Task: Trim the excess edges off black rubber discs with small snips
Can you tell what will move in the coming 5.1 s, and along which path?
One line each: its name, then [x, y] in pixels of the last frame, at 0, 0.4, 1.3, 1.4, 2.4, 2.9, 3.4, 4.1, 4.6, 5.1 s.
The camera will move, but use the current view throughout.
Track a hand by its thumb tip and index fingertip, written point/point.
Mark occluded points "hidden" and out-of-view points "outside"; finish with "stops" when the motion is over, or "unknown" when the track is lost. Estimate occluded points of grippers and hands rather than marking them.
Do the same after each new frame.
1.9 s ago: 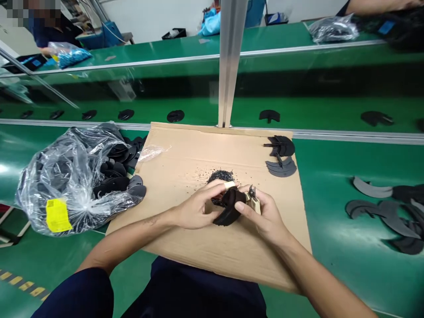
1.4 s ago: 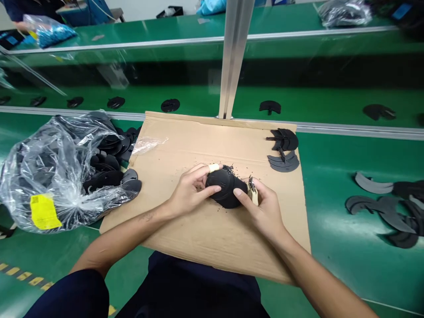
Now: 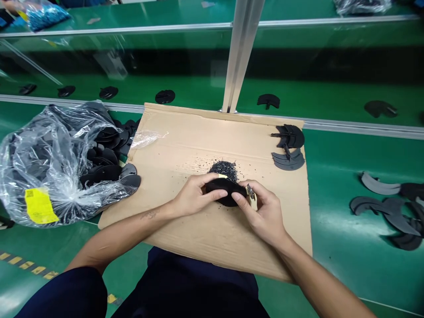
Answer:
small snips with cream handles: [252, 197] [250, 201] [248, 210] [247, 210] [244, 208] [243, 225] [234, 211] [234, 200] [248, 200] [264, 186]
black oval rubber disc: [225, 187] [225, 190] [222, 204] [222, 203] [223, 202] [224, 208] [217, 194] [226, 192] [218, 198] [245, 177]
black crescent rubber piece: [228, 201] [227, 202] [221, 199] [222, 198] [222, 198] hidden hidden [214, 204] [216, 209] [220, 196]
left hand: [228, 191]/[229, 182] [227, 190]/[226, 189] [226, 201]/[229, 192] [225, 201]/[229, 193] [224, 201]/[230, 192] [227, 205]/[233, 197] [227, 194]/[225, 195] [225, 192]/[224, 195] [225, 195]/[220, 201] [223, 193]/[228, 190]
right hand: [233, 189]/[235, 190] [233, 192]/[233, 189] [235, 201]/[230, 201] [235, 201]/[228, 200] [234, 199]/[228, 199] [239, 201]/[228, 202] [224, 202]/[223, 186] [234, 195]/[224, 178] [229, 194]/[230, 198] [244, 176]/[250, 190]

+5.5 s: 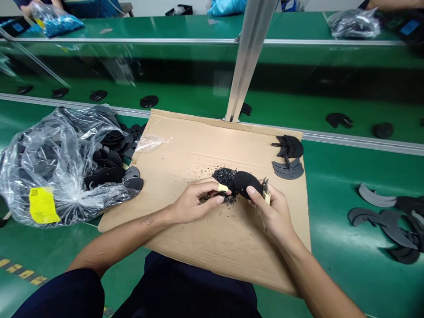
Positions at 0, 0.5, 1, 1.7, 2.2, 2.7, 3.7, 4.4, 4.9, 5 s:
small snips with cream handles: [266, 192] [273, 193] [280, 197] [276, 195] [253, 211] [268, 200] [270, 195] [275, 199] [254, 202] [252, 202]
black oval rubber disc: [248, 185] [252, 186] [261, 188] [257, 187] [239, 199] [242, 190] [248, 188] [239, 195] [225, 200] [224, 199]
black crescent rubber piece: [215, 195] [215, 203] [194, 71] outside outside outside outside hidden hidden hidden
black crescent rubber piece: [246, 110] [246, 110] [246, 110] [246, 110] [246, 110] [246, 110] [218, 95] [233, 185] [224, 182] [225, 181]
left hand: [224, 197]/[230, 194] [224, 188]/[225, 188] [185, 48]/[170, 62] outside [259, 183]/[244, 185] [243, 162]/[232, 165] [230, 91]/[223, 92] [228, 189]/[225, 176] [217, 173]/[222, 180] [217, 175]/[224, 180]
right hand: [247, 183]/[253, 197] [256, 181]/[249, 182] [264, 186]/[259, 194] [259, 191]/[255, 188] [252, 199]/[240, 193] [255, 189]/[257, 196] [258, 189]/[261, 195] [251, 193]/[250, 195] [234, 196]/[235, 198] [232, 195]/[234, 198]

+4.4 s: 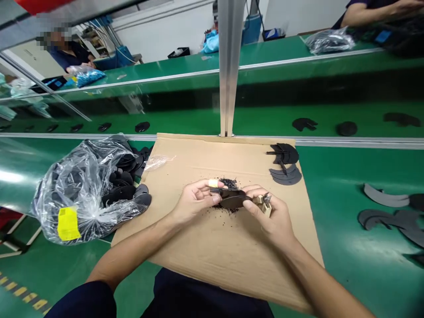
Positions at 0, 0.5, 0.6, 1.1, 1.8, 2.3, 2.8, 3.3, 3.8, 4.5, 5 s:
small snips with cream handles: [266, 202] [248, 207] [247, 207] [244, 215] [244, 217] [242, 213] [241, 221] [241, 223] [242, 224] [246, 227] [246, 222]
black oval rubber disc: [233, 201] [222, 207] [221, 206] [219, 212] [222, 212] [219, 208] [218, 212] [219, 216] [220, 214] [218, 214] [215, 217]
black crescent rubber piece: [227, 193] [218, 190] [219, 189] [218, 203] [219, 207] [219, 218] [216, 207] [217, 211] stops
left hand: [222, 196]/[221, 185] [212, 183]/[220, 189] [213, 184]/[222, 190] [215, 195]/[227, 201] [224, 214]/[226, 209] [222, 202]/[224, 208] [223, 215]/[227, 202] [224, 218]/[226, 204] [224, 218]/[229, 203] [224, 216]/[227, 206] [219, 224]/[227, 215]
right hand: [243, 198]/[244, 201] [229, 202]/[232, 205] [228, 202]/[231, 206] [230, 208]/[229, 207] [227, 213]/[225, 208] [224, 207]/[229, 214] [228, 214]/[224, 213] [228, 215]/[224, 215] [229, 215]/[225, 216] stops

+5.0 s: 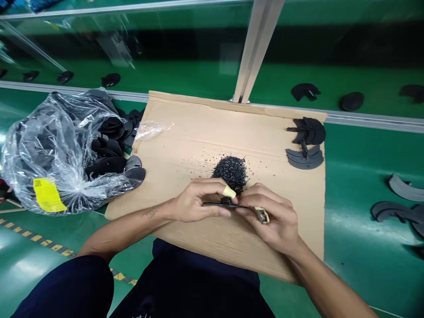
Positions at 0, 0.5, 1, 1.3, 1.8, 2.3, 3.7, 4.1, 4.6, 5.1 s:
small snips with cream handles: [262, 215] [264, 208] [268, 214] [265, 200] [248, 202] [245, 204] [253, 198] [251, 205] [254, 201] [264, 210]
black oval rubber disc: [224, 205] [228, 216] [232, 197] [220, 192] [222, 202] [221, 204] [230, 205] [233, 211] [233, 210] [237, 194]
black crescent rubber piece: [226, 201] [212, 212] [233, 193] [224, 188] [224, 198] [224, 202] [231, 198] [233, 204] [232, 204] [238, 189]
left hand: [231, 216]/[238, 203] [233, 208]/[234, 204] [230, 205]/[241, 190] [232, 201]/[233, 188] [233, 207]/[240, 197] [233, 209]/[238, 200] [225, 196]/[225, 197] [227, 202]/[227, 205] [229, 206]/[228, 206] [227, 185]/[235, 193]
right hand: [238, 206]/[238, 207] [239, 205]/[240, 208] [244, 199]/[243, 200] [248, 191]/[245, 189] [244, 195]/[238, 193] [248, 198]/[242, 202] [249, 190]/[242, 189] [246, 195]/[238, 191] [251, 197]/[238, 197] [253, 198]/[243, 194]

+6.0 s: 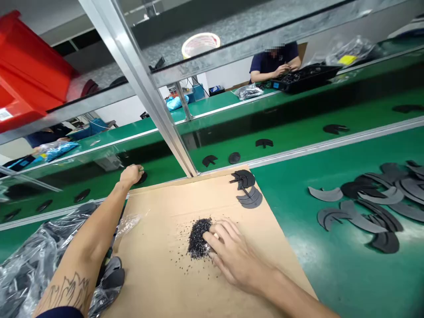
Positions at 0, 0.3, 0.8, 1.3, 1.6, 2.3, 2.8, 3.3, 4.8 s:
small snips with cream handles: [208, 248] [211, 255] [219, 246] [246, 220] [240, 234] [241, 224] [211, 235] [211, 238] [209, 259]
black oval rubber disc: [141, 178] [130, 181] stops
black crescent rubber piece: [141, 178] [130, 181] stops
black crescent rubber piece: [209, 161] [209, 161] [212, 159] [226, 222] [212, 247] [219, 225] [195, 246] [195, 247] [184, 260]
black oval rubber disc: [234, 158] [234, 158] [234, 158] [234, 158] [229, 162] [195, 183] [194, 232] [195, 237] [195, 265]
left hand: [151, 170]/[147, 172] [195, 181]/[189, 185] [210, 162]/[214, 161] [221, 216]/[222, 212] [231, 168]/[227, 166] [198, 185]/[193, 184] [184, 231]/[181, 235] [185, 237]/[188, 231] [187, 259]/[188, 246]
right hand: [214, 251]/[205, 243] [221, 247]/[206, 238] [224, 243]/[210, 235] [227, 216]/[226, 211] [218, 243]/[223, 237] [219, 220]/[220, 216] [189, 235]/[193, 228] [190, 241]/[197, 238] [198, 257]/[187, 257]

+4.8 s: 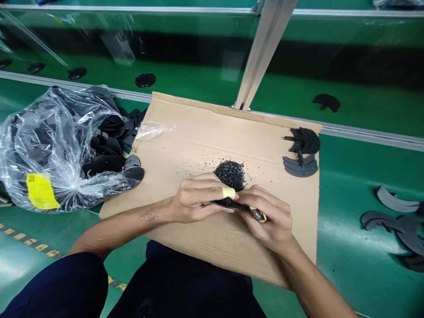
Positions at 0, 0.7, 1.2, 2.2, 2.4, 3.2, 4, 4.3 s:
small snips with cream handles: [258, 215] [247, 198] [244, 198] [245, 194] [247, 206] [245, 202] [241, 197] [244, 194]
black oval rubber disc: [229, 206] [223, 197] [225, 198] [230, 195] [232, 198] [234, 207] stops
left hand: [234, 204]/[244, 195] [232, 203]/[236, 192] [233, 204]/[235, 195] [229, 193]/[234, 190] [226, 193]/[231, 191] [229, 200]/[237, 196] [231, 204]/[239, 196] [229, 200]/[236, 195]
right hand: [238, 204]/[232, 201] [243, 191]/[236, 184] [244, 191]/[236, 186] [243, 194]/[235, 186] [243, 194]/[235, 194] [242, 191]/[239, 188] [251, 188]/[242, 187] [255, 187]/[243, 184]

